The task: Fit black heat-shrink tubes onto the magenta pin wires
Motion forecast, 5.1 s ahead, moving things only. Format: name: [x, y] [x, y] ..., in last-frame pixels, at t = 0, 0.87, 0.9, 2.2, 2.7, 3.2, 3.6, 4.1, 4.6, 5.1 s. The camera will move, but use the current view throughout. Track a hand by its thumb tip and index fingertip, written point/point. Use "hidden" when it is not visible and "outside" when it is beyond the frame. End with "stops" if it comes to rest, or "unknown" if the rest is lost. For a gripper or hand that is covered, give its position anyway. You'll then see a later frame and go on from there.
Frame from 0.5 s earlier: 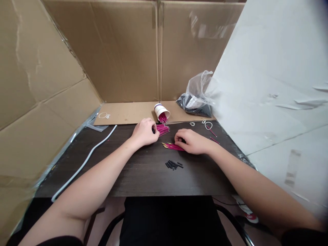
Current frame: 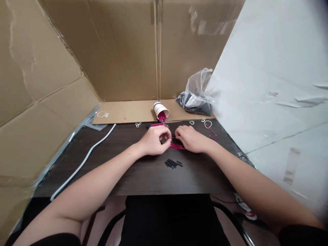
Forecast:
magenta pin wire: hidden [172, 134] [172, 134] [172, 133] [175, 127] [173, 127] [173, 129] [173, 130] [172, 132] [160, 127]
black heat-shrink tube: hidden hidden hidden [178, 150] [168, 126] [168, 127] [170, 129] [171, 130] [171, 132] hidden
left hand: [170, 141]/[170, 141] [177, 163]/[178, 164] [177, 164]/[178, 164] [179, 152]/[177, 152] [167, 127]/[168, 126] [168, 128]/[170, 128] [169, 130]/[171, 129] [171, 132]/[173, 132] [172, 134]/[173, 135] [158, 128]/[157, 129]
right hand: [177, 137]/[178, 139] [175, 134]/[174, 135] [176, 134]/[174, 135] [176, 133]/[174, 135] [178, 128]/[177, 129] [178, 129]/[177, 130] [178, 130]/[177, 133] [177, 131]/[175, 134] [175, 133]/[173, 136] [176, 137]/[178, 136]

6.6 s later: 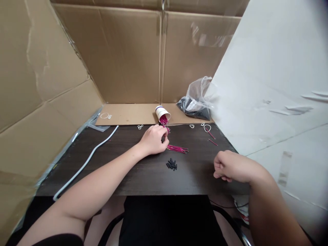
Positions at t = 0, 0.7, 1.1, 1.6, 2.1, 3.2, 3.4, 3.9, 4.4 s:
magenta pin wire: hidden hidden hidden [174, 146] [175, 136] [178, 131] stops
left hand: [165, 138]/[165, 139] [174, 130]/[172, 137] [175, 133]/[174, 135] [171, 132]/[169, 131] [169, 133]/[170, 132] [172, 135]/[173, 134] stops
right hand: [219, 176]/[224, 177] [172, 133]/[172, 135] [173, 133]/[172, 134] [177, 147]/[178, 149] [180, 137]/[180, 139] [184, 129]/[182, 132] [183, 129]/[182, 132] [183, 129]/[181, 133] [178, 133]/[176, 135]

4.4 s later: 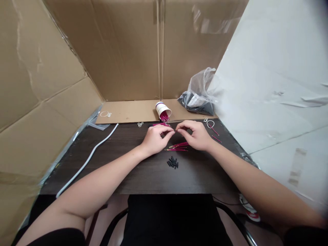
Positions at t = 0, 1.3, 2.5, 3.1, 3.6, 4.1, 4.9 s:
left hand: [174, 133]/[175, 132] [182, 165]/[183, 164] [172, 128]/[170, 129] [170, 129]/[171, 128] [171, 131]/[172, 130] [172, 131]/[173, 131] [175, 133]/[173, 128]

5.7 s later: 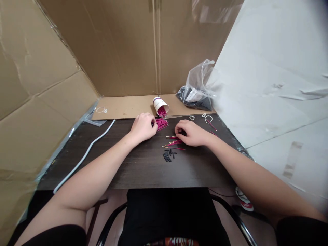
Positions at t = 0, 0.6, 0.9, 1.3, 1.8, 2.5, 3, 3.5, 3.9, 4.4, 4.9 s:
magenta pin wire: hidden [176, 128] [174, 122] [173, 124] [176, 120] [174, 124] [175, 126] [174, 126] [174, 126] [173, 126] [162, 124]
left hand: [155, 123]/[154, 126] [177, 154]/[176, 153] [177, 153]/[177, 155] [175, 151]/[174, 154] [169, 126]/[170, 125] [169, 126]/[171, 124] [171, 128]/[173, 127] [171, 128]/[174, 127] [172, 128]/[174, 127] [172, 129]/[173, 128] [155, 123]/[154, 124]
right hand: [179, 134]/[179, 135] [178, 127]/[178, 128] [176, 124]/[176, 124] [174, 125]/[177, 127] [179, 122]/[179, 123] [178, 125]/[178, 127] [178, 127]/[177, 129] [176, 127]/[177, 129] [176, 127]/[176, 130] [175, 128]/[175, 130] [178, 135]/[180, 134]

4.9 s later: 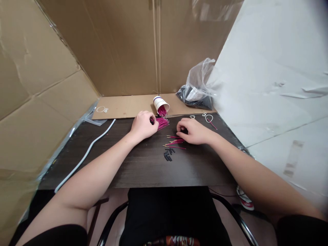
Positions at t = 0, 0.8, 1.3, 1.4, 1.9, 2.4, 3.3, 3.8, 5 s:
magenta pin wire: hidden [175, 138] [173, 127] [173, 126] [173, 126] [175, 124] [175, 126] [174, 128] hidden
black heat-shrink tube: hidden hidden hidden hidden hidden [174, 137] [170, 127] [171, 128] hidden
left hand: [155, 122]/[155, 124] [171, 141]/[171, 141] [176, 151]/[177, 152] [176, 151]/[177, 153] [176, 150]/[176, 153] [174, 138]/[175, 140] [170, 126]/[170, 127] [170, 127]/[172, 129] [153, 120]/[154, 122]
right hand: [178, 134]/[181, 134] [178, 137]/[179, 139] [178, 127]/[175, 127] [178, 126]/[174, 126] [177, 125]/[175, 128] [179, 123]/[178, 126] [178, 126]/[178, 129] [176, 126]/[177, 130] [178, 135]/[181, 135]

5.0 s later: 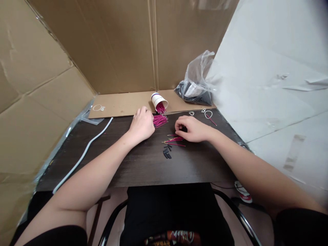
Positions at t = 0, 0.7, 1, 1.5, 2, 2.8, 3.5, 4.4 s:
black heat-shrink tube: hidden hidden hidden hidden [171, 142] [173, 136] [168, 119] [170, 122]
left hand: [152, 118]/[152, 120] [171, 147]/[170, 147] [173, 145]/[173, 148] [170, 143]/[170, 146] [170, 143]/[170, 145] [172, 137]/[171, 138] [167, 121]/[168, 119] [169, 123]/[170, 120]
right hand: [177, 132]/[180, 133] [178, 123]/[176, 123] [176, 124]/[174, 126] [177, 123]/[175, 125] [177, 123]/[175, 126] [177, 122]/[176, 124] [177, 120]/[176, 122] [179, 123]/[177, 126]

